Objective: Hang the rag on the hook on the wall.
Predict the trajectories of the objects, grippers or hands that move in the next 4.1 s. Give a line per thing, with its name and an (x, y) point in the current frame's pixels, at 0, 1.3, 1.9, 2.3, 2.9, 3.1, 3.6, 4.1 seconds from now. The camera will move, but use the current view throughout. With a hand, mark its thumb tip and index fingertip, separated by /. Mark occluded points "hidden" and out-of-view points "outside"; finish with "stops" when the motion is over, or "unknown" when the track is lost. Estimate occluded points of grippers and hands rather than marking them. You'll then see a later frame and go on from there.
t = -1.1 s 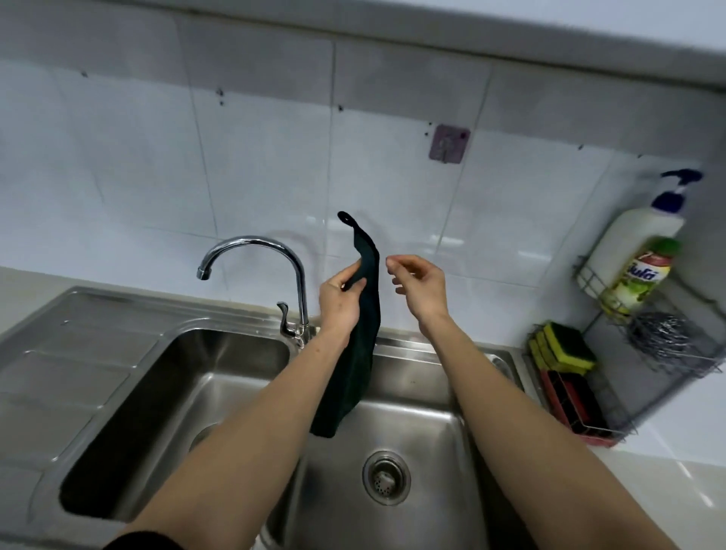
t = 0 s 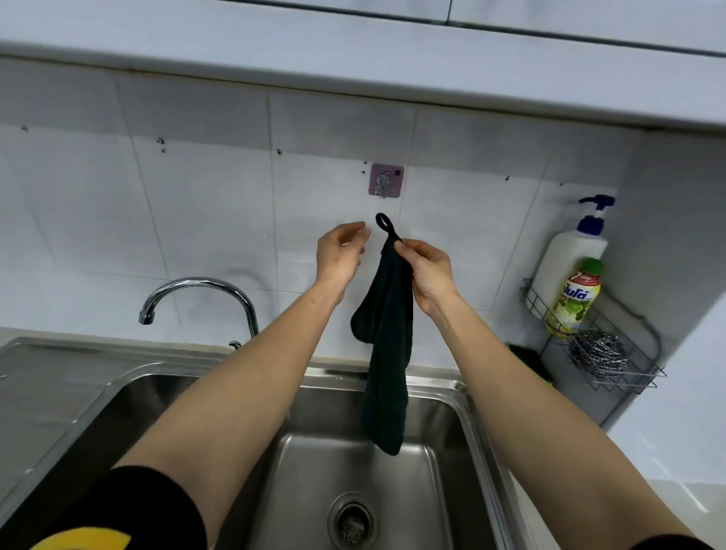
dark green rag: (389, 329) (385, 294) (380, 299) (371, 309) (366, 329) (365, 333) (366, 317) (369, 315)
left hand: (367, 229)/(367, 225) (378, 195)/(377, 192) (369, 235)/(379, 244) (363, 285)/(364, 286) (330, 296)/(333, 300) (325, 295)/(328, 299) (318, 286)/(315, 281) (317, 293)/(317, 291)
right hand: (395, 246)/(392, 246) (390, 204)/(391, 207) (384, 219)/(383, 224) (385, 260)/(384, 266) (408, 335)/(410, 334) (420, 339)/(420, 336) (421, 325)/(423, 326) (406, 318)/(410, 315)

